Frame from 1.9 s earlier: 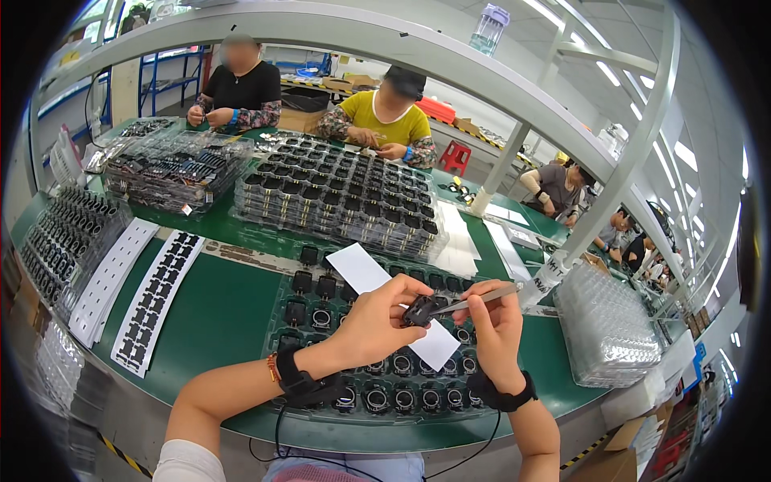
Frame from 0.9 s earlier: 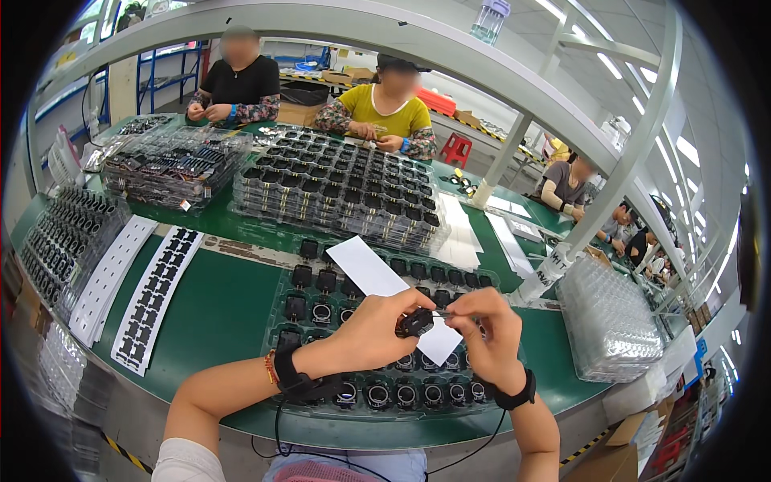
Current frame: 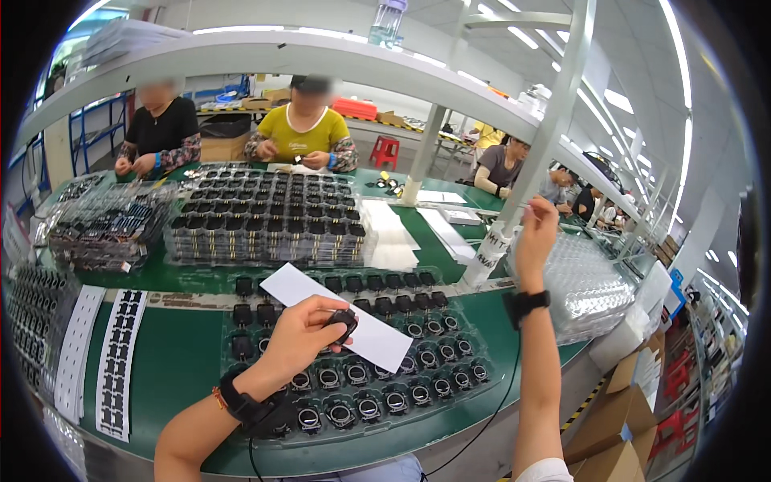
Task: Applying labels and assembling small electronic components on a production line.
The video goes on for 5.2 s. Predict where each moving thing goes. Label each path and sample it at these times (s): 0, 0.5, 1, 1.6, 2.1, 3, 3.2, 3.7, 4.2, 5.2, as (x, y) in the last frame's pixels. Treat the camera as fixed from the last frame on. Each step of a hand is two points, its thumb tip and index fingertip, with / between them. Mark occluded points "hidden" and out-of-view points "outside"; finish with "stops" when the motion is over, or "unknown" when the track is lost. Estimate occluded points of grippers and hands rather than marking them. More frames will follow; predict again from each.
black smartwatch case: (342, 323) (350, 330) (348, 337) (338, 337) (339, 324) (341, 331) (341, 331) (340, 334) (341, 334) (292, 346)
metal tweezers: (530, 207) hidden hidden (487, 322) (487, 322) (487, 322) (487, 322) (487, 322) (487, 322) (491, 327)
left hand: (343, 328)/(349, 309) (351, 334)/(356, 317) (353, 342)/(356, 323) (342, 347)/(351, 324) (335, 342)/(343, 313) (334, 348)/(348, 319) (334, 349)/(348, 320) (334, 348)/(348, 318) (342, 352)/(346, 323) (297, 345)/(302, 326)
right hand: (527, 213)/(530, 208) (513, 230)/(524, 223) (369, 347)/(365, 329) (355, 344)/(356, 335) (355, 336)/(360, 330) (356, 337)/(359, 331) (356, 338)/(358, 332) (357, 338)/(358, 333) (352, 335)/(359, 332) (503, 330)/(501, 321)

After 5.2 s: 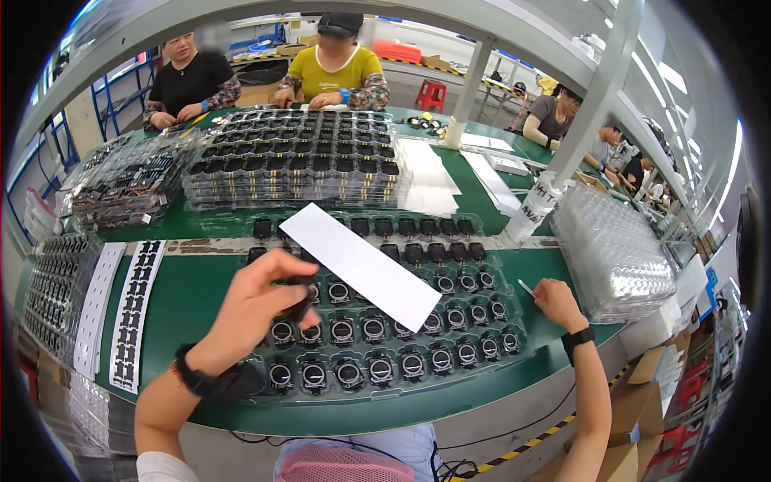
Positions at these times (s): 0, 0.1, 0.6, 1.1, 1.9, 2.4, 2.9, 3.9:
black smartwatch case: (295, 299) (276, 321) (234, 361) (235, 359) (230, 381) stops
metal tweezers: (531, 292) (539, 270) (591, 177) hidden hidden hidden hidden hidden
left hand: (306, 297)/(314, 275) (278, 316)/(286, 293) (231, 365)/(228, 343) (237, 363)/(238, 340) outside unknown
right hand: (543, 297)/(543, 286) (550, 276)/(550, 266) (586, 172)/(592, 175) (572, 196)/(583, 190) (409, 315)/(405, 287) (404, 316)/(401, 275) (387, 298)/(389, 260) (375, 277)/(383, 234)

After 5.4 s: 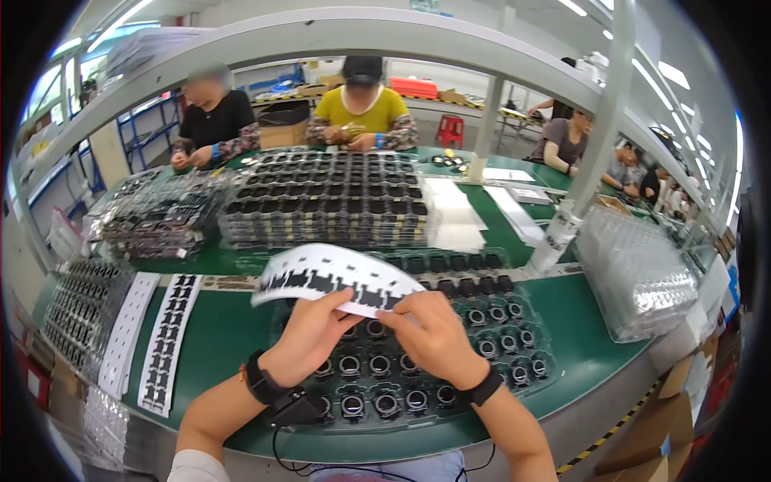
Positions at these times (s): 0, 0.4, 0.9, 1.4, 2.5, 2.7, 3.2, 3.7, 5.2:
white backing sheet with black labels: (343, 275) (349, 267) (385, 288) (370, 282) (365, 275) (360, 280) (381, 287) (363, 286) (352, 289)
left hand: (354, 290)/(360, 275) (366, 294)/(371, 280) (385, 317)/(392, 303) (380, 309)/(386, 298) (384, 319)/(382, 292) (385, 319)/(381, 289) (393, 322)/(391, 302) (390, 322)/(386, 299) (386, 326)/(377, 298)
right hand: (401, 329)/(389, 316) (402, 314)/(403, 284) (399, 321)/(397, 301) (399, 319)/(402, 304) (406, 315)/(408, 309) (406, 314)/(406, 309) (412, 318)/(416, 315) (411, 311)/(416, 318) (403, 321)/(405, 327)

